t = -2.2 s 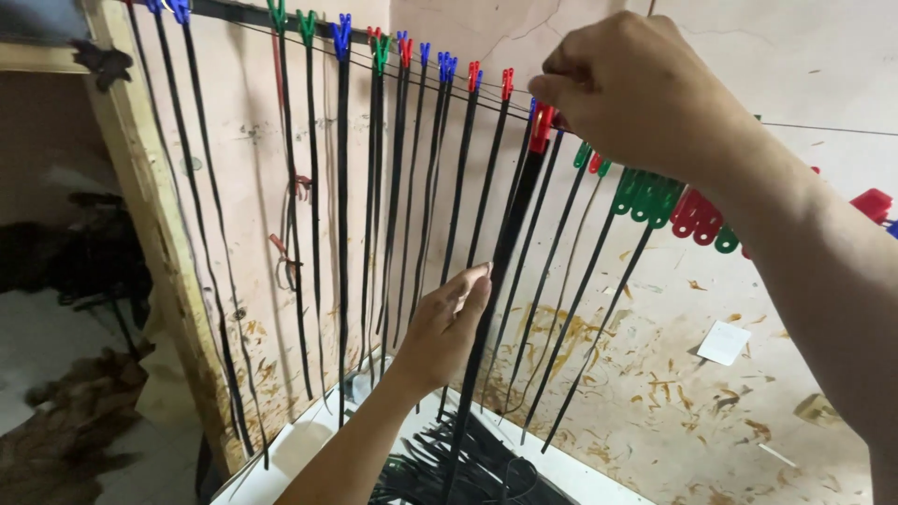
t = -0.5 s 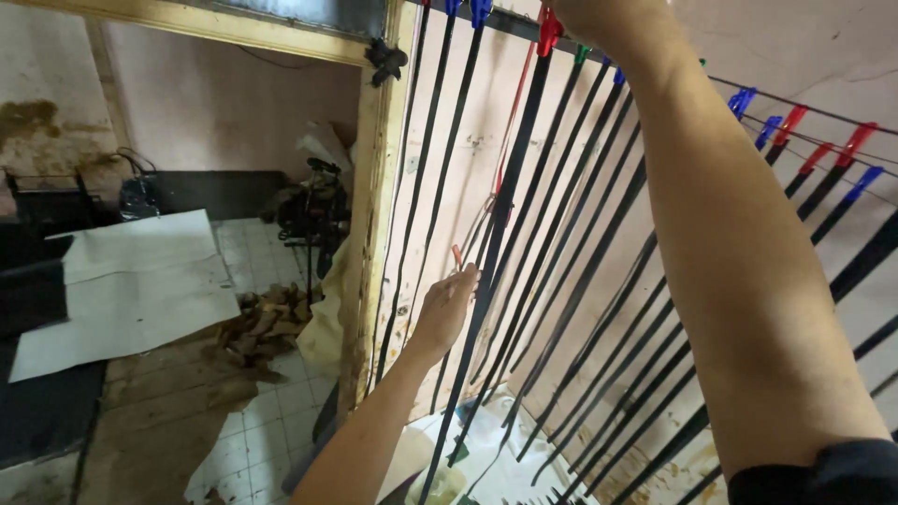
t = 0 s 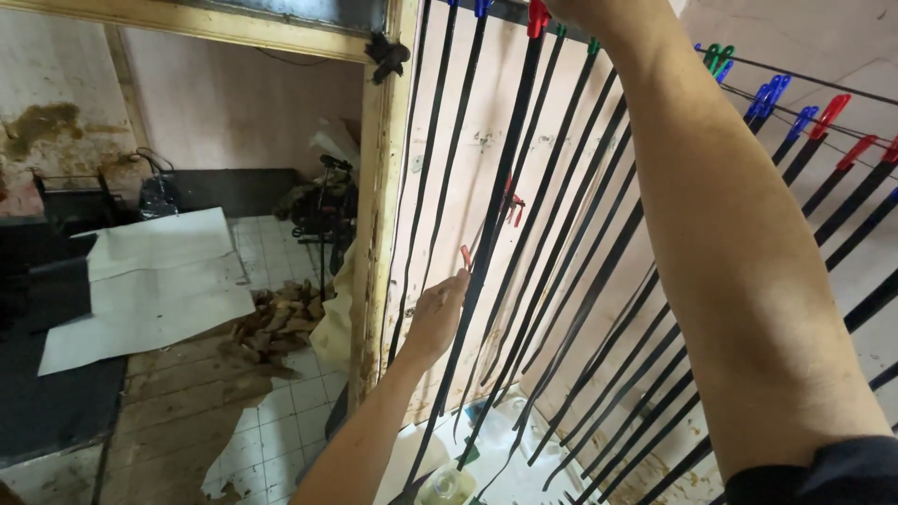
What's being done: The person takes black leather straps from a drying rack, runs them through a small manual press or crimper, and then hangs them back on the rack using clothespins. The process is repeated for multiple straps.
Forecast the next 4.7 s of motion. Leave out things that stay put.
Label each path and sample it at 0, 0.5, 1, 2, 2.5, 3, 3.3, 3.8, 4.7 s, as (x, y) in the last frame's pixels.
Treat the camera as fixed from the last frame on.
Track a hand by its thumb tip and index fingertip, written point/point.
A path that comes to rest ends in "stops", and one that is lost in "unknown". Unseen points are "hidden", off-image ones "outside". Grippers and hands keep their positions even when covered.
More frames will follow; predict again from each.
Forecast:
left hand: (465, 269)/(469, 279) (461, 289)/(464, 281) (457, 311)/(443, 291) (455, 279)/(455, 271) (458, 319)/(449, 293) outside/(529, 468) outside outside outside

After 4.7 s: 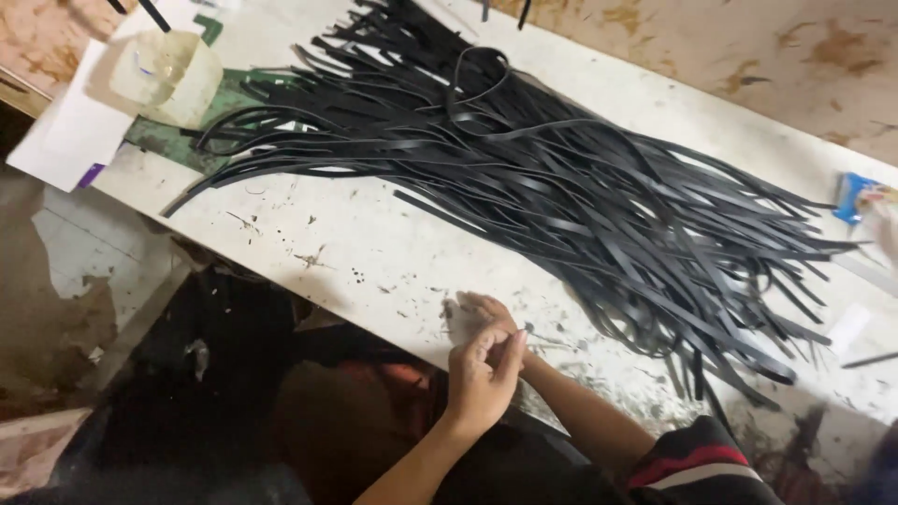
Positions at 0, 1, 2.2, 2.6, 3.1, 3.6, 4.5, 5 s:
black leather strap: hidden hidden (633, 172) (742, 198) (896, 347) outside outside outside
left hand: (520, 333)/(514, 353) (690, 401)/(683, 410) (674, 221)/(655, 237) (747, 199)/(762, 164) outside outside outside outside
right hand: (468, 319)/(460, 297) (637, 318)/(634, 328) (646, 177)/(650, 178) (740, 219)/(741, 224) (892, 370)/outside outside outside outside

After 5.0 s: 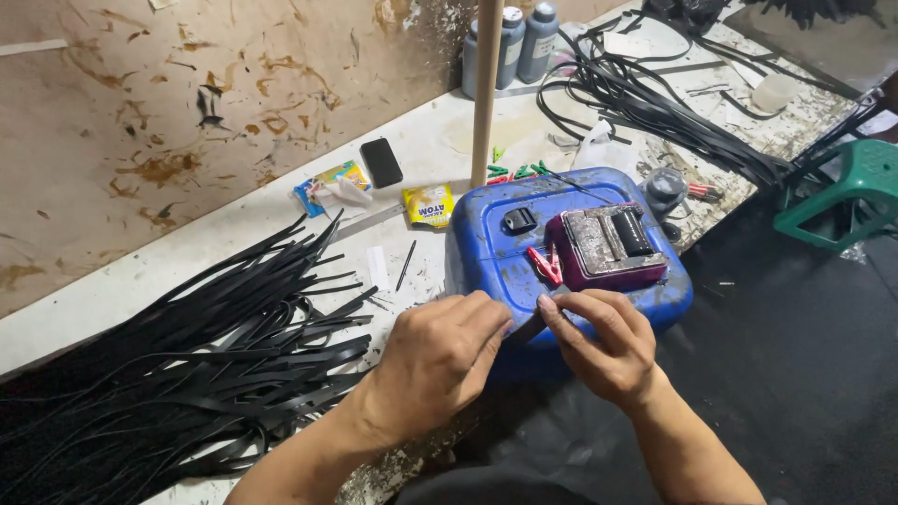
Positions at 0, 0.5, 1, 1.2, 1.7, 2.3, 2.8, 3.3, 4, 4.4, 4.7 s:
black leather strap: (522, 334) (523, 329) (520, 329) (517, 329) (521, 329) (510, 332) (515, 332) (496, 334) (503, 324) (583, 318) (605, 306)
left hand: (508, 324)/(498, 335) (507, 332)/(511, 325) (497, 320)/(488, 333) (495, 324)/(495, 322) (486, 329)/(488, 341) (490, 313)/(482, 317) (501, 334)/(493, 337) (520, 397)/(507, 393) (605, 282)/(587, 239) (723, 244)/(711, 207) (728, 239)/(719, 200)
right hand: (563, 313)/(544, 304) (557, 308)/(544, 299) (557, 312)/(540, 301) (556, 309)/(540, 299) (551, 310)/(538, 301) (544, 310)/(533, 309) (546, 315)/(533, 305) (553, 305)/(544, 294) (615, 247)/(611, 235) (646, 228)/(644, 224) (642, 223)/(643, 225)

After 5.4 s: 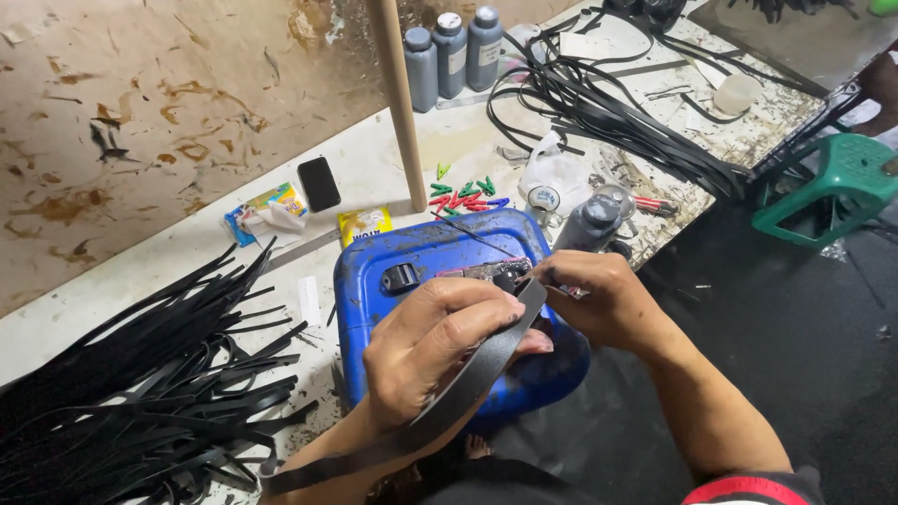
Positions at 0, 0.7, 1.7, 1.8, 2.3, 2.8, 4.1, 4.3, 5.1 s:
black leather strap: (452, 400) (377, 317) (467, 301) (460, 305) (465, 300) (500, 292) (514, 293) stops
left hand: (549, 340)/(516, 311) (323, 334)/(341, 327) (454, 316)/(451, 308) (454, 323)/(450, 309) (450, 312)/(445, 312) (489, 300)/(482, 301) (490, 304)/(491, 304) stops
right hand: (531, 289)/(536, 289) (500, 291)/(517, 292) (498, 293)/(502, 287) (497, 293)/(503, 288) (493, 292)/(512, 293) (522, 286)/(539, 291) (545, 288)/(552, 296) (537, 286)/(541, 293) (537, 290)/(539, 295)

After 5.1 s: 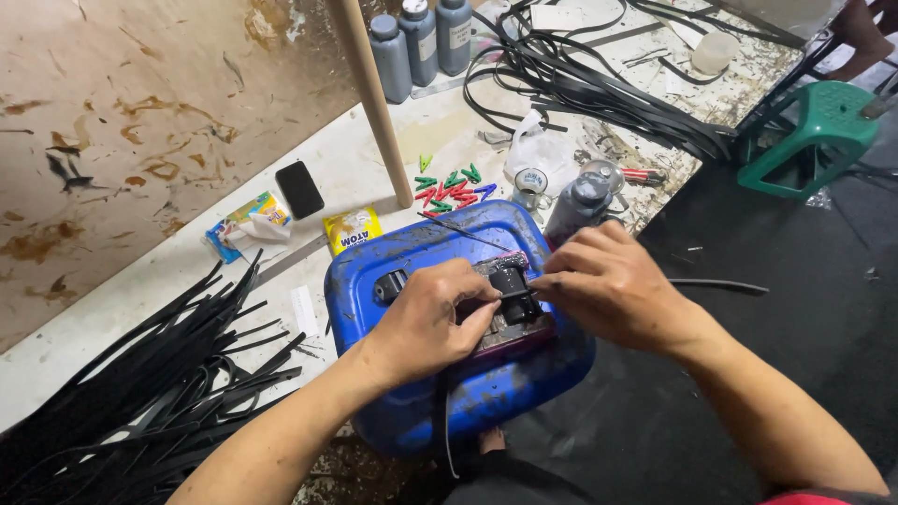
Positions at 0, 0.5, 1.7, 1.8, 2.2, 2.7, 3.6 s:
right hand: (541, 289)/(543, 293) (524, 292)/(532, 297) (523, 297)/(534, 297) (546, 296)/(555, 296) (551, 292)/(561, 294) (552, 289)/(563, 290) (531, 294)/(543, 298)

